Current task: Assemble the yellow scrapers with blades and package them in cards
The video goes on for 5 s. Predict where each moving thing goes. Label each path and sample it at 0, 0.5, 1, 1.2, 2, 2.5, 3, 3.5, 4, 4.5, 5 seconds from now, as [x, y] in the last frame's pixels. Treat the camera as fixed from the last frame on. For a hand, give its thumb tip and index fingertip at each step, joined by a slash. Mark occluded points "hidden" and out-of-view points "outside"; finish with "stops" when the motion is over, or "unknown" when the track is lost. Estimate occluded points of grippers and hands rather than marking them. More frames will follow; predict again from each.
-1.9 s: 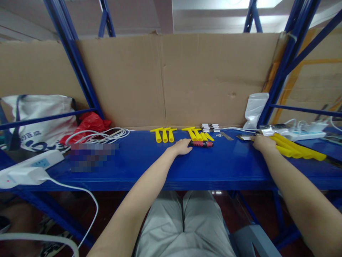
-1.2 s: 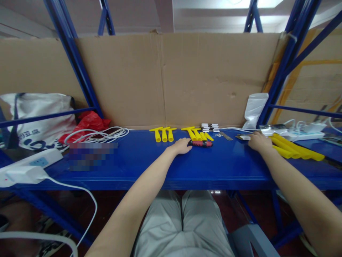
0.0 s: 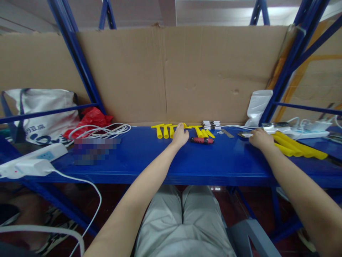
yellow T-shaped scraper handle: [186, 128] [187, 123] [200, 124] [202, 124] [202, 130] [193, 133] [185, 137] stops
left hand: [185, 129]/[185, 124] [184, 125]/[185, 119] [191, 119]/[194, 121] [194, 121]/[193, 125] [195, 141]/[197, 131] [191, 137]/[193, 130] [191, 136]/[189, 133] stops
right hand: [251, 135]/[249, 134] [215, 119]/[213, 118] [215, 121]/[211, 123] [213, 124]/[213, 121] [214, 125]/[213, 119] [203, 128]/[201, 126] [205, 132]/[201, 131] [224, 134]/[228, 134] [228, 135]/[232, 134] unknown

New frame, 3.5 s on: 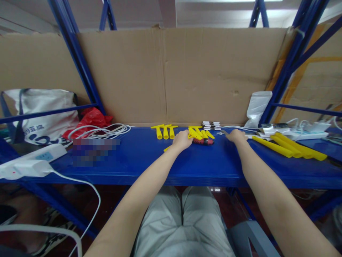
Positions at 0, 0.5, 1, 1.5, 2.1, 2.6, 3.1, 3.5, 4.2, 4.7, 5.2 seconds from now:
metal scraper blade: [227, 134] [227, 134] hidden hidden [199, 123] [194, 131] [195, 132] [197, 129] [201, 133] [207, 138] [196, 134]
left hand: [192, 138]/[190, 136] [192, 138]/[190, 136] [192, 139]/[190, 136] [192, 138]/[190, 136] [192, 138]/[190, 126] [191, 136]/[192, 128] [193, 137]/[194, 128] [194, 137]/[197, 129] [195, 137]/[198, 131] [201, 141]/[206, 135] [192, 137]/[194, 131]

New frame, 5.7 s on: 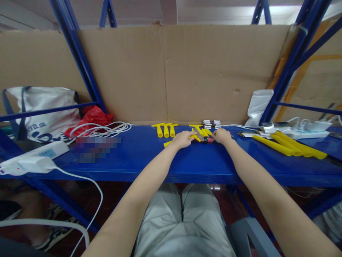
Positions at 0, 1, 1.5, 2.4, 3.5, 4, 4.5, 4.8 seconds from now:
small yellow clamp plate: [211, 133] [218, 132] [214, 128] hidden [200, 132] [198, 130] stops
right hand: [212, 135]/[214, 136] [217, 123]/[218, 125] [213, 126]/[215, 129] unknown

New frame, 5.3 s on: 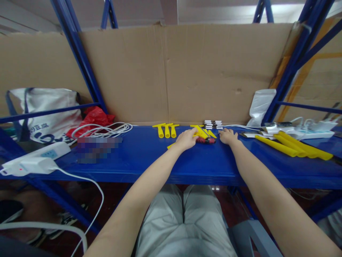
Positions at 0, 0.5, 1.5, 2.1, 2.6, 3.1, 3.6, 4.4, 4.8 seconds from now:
small yellow clamp plate: [201, 132] [201, 133] [205, 139] [205, 138] [205, 139] [206, 139] [199, 130] [200, 131] [200, 133]
left hand: [197, 136]/[198, 132] [198, 137]/[199, 133] [201, 140]/[202, 138] [201, 140]/[202, 139] [201, 140]/[201, 138] [202, 140]/[202, 138] [196, 136]/[196, 132] [196, 137]/[197, 123] [197, 138]/[198, 128]
right hand: [220, 133]/[218, 131] [218, 134]/[218, 132] [202, 130]/[202, 132] [203, 130]/[204, 130] [203, 131]/[203, 129] [203, 130]/[205, 127] [202, 132]/[200, 132] [202, 133]/[202, 134] [201, 134]/[202, 135]

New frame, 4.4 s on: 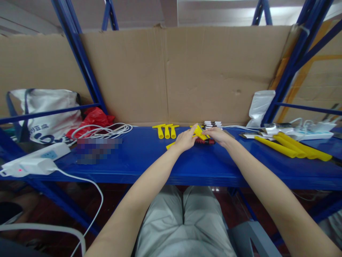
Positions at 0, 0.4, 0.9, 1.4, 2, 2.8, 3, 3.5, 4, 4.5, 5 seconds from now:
yellow T-shaped scraper handle: [185, 138] [186, 139] [185, 139] [179, 132] [185, 145] stops
small yellow clamp plate: [199, 131] [200, 134] [200, 132] [182, 116] hidden hidden hidden hidden hidden hidden hidden
left hand: [196, 137]/[197, 124] [196, 139]/[197, 129] [192, 136]/[195, 126] [184, 124]/[186, 123] [195, 136]/[194, 134] [195, 136]/[194, 133] [195, 135]/[194, 133] [195, 134]/[194, 133] [195, 134]/[194, 133] [196, 135]/[195, 133] [194, 132]/[193, 131]
right hand: [202, 133]/[202, 134] [201, 135]/[202, 136] [202, 127]/[201, 130] [227, 137]/[222, 133] [224, 136]/[222, 135] [215, 128]/[213, 130] [206, 125]/[206, 127] [199, 129]/[200, 131] [199, 130]/[200, 131] [198, 130]/[201, 124] [199, 129]/[202, 125]

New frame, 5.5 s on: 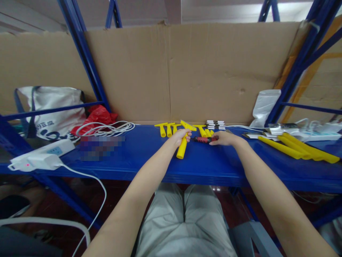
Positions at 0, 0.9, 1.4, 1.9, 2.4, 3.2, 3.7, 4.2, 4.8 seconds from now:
red and black screwdriver: [206, 140] [220, 123] [224, 118] [224, 118] [224, 117] [223, 118] [221, 118] [219, 118] [219, 120]
right hand: [209, 144]/[212, 144] [225, 110]/[229, 116] [233, 107]/[235, 114] [234, 107]/[235, 114] [234, 107]/[236, 114] [232, 108]/[234, 113] [230, 112]/[230, 111] [229, 108]/[227, 114] [228, 110]/[229, 117]

